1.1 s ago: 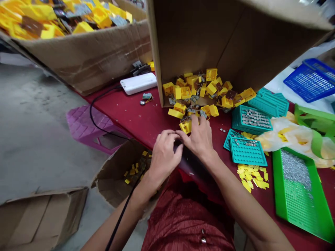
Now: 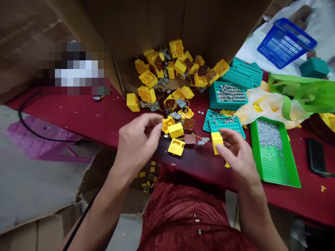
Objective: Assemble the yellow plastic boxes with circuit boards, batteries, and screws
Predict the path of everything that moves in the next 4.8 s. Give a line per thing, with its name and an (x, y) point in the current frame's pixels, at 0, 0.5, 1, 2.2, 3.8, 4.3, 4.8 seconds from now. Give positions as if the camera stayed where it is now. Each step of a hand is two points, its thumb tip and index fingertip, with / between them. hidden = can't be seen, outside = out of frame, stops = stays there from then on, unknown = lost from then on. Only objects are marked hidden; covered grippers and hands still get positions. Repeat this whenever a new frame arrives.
yellow plastic box housing: (217, 142) (199, 178) (190, 169) (202, 149) (181, 168) (199, 161) (212, 168)
small circuit board with wired buzzer: (203, 141) (204, 162) (204, 164) (213, 142) hidden (198, 145) (208, 152)
left hand: (163, 128)/(165, 123) (197, 177)/(194, 167) (188, 166)/(186, 155) (209, 142)/(205, 139) (184, 158)/(188, 173) (197, 153)/(204, 155) (214, 160)/(218, 164)
right hand: (216, 145)/(220, 132) (210, 173)/(206, 162) (208, 150)/(198, 145) (219, 131)/(213, 135) (186, 135)/(193, 152) (212, 162)/(209, 158) (220, 170)/(215, 166)

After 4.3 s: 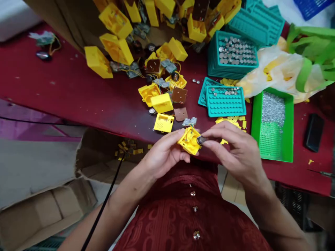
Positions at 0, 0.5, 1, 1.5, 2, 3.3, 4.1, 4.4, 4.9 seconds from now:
yellow plastic box housing: (190, 140) (205, 148) (210, 150) (211, 151) (209, 151) (206, 149) (205, 157) (207, 158) (192, 150)
small circuit board with wired buzzer: (189, 122) (201, 130) (207, 132) (207, 134) (207, 134) (211, 137) (212, 141) (210, 140) (213, 136)
left hand: (188, 132)/(196, 133) (208, 139)/(212, 143) (212, 140)/(216, 144) (219, 144)/(216, 148) (214, 142)/(212, 148) (219, 152)/(215, 150) (220, 158)/(218, 150) (218, 164)/(219, 153) (209, 153)/(202, 141)
right hand: (206, 141)/(203, 137) (214, 149)/(209, 145) (219, 152)/(215, 148) (219, 152)/(213, 153) (218, 152)/(212, 153) (218, 154)/(212, 159) (233, 143)/(228, 142) (222, 135)/(209, 140) (214, 139)/(217, 135)

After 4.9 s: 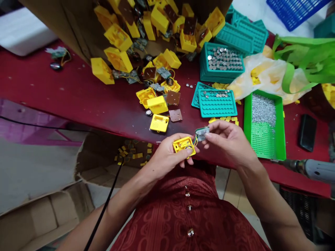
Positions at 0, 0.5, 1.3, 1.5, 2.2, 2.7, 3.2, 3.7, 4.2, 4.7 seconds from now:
yellow plastic box housing: (184, 147) (182, 149) (188, 158) (191, 157) (192, 150) (195, 155) (196, 151) (198, 148) (199, 149) (199, 146)
small circuit board with wired buzzer: (202, 133) (188, 162) (189, 164) (193, 158) (199, 154) (197, 159) (198, 153) (199, 153) (199, 151) (201, 149)
left hand: (199, 149)/(194, 139) (190, 153)/(191, 141) (190, 159)/(197, 148) (193, 162)/(199, 145) (198, 156)/(197, 139) (197, 162)/(201, 142) (202, 161)/(199, 140) (202, 162)/(202, 139) (205, 160)/(202, 136) (205, 156)/(201, 133)
right hand: (202, 135)/(206, 132) (193, 163)/(189, 163) (197, 165)/(190, 163) (200, 159)/(194, 158) (207, 155)/(202, 153) (203, 159)/(196, 156) (205, 152)/(201, 152) (207, 150)/(200, 157) (205, 146)/(198, 148) (207, 144)/(202, 146)

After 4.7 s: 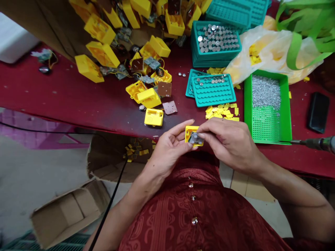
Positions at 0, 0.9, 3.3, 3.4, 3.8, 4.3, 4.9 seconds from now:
grey electric screwdriver: (323, 144) (323, 144) hidden outside outside outside outside
yellow plastic box housing: (194, 136) (194, 134) (205, 134) (208, 135) (214, 133) stops
small circuit board with wired buzzer: (195, 139) (195, 139) (205, 135) (207, 135) (214, 134) stops
left hand: (200, 145)/(195, 123) (201, 146)/(196, 120) (213, 135)/(207, 122) (215, 135)/(208, 122) (220, 133)/(213, 122) stops

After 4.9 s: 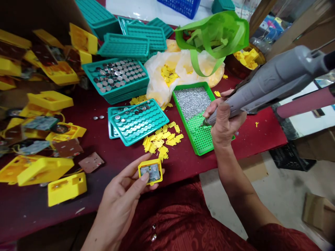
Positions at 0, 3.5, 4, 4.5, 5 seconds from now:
yellow plastic box housing: (150, 172) (170, 183) (149, 176) (131, 180) (116, 176)
small circuit board with wired buzzer: (150, 173) (171, 183) (149, 176) hidden hidden
left hand: (153, 171)/(150, 155) (174, 185)/(176, 168) (151, 177)/(155, 163) (134, 183)/(140, 159) (107, 169)/(127, 160)

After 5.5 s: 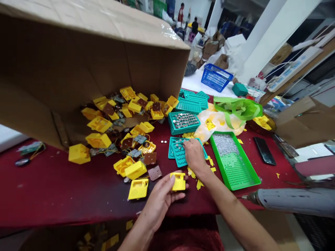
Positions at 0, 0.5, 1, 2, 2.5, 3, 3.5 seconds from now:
yellow plastic box housing: (177, 181) (175, 185) (173, 182) (173, 182) (173, 184) (168, 186) (169, 185)
left hand: (177, 177)/(183, 173) (176, 179)/(181, 176) (176, 178)/(175, 171) (174, 177)/(174, 171) (172, 178)/(175, 171) (170, 181)/(170, 175) (172, 180)/(171, 173)
right hand: (187, 145)/(183, 147) (190, 146)/(186, 149) (175, 178)/(171, 181) (176, 176)/(174, 177) (177, 175)/(183, 176) (182, 148)/(180, 149) (182, 149)/(181, 151)

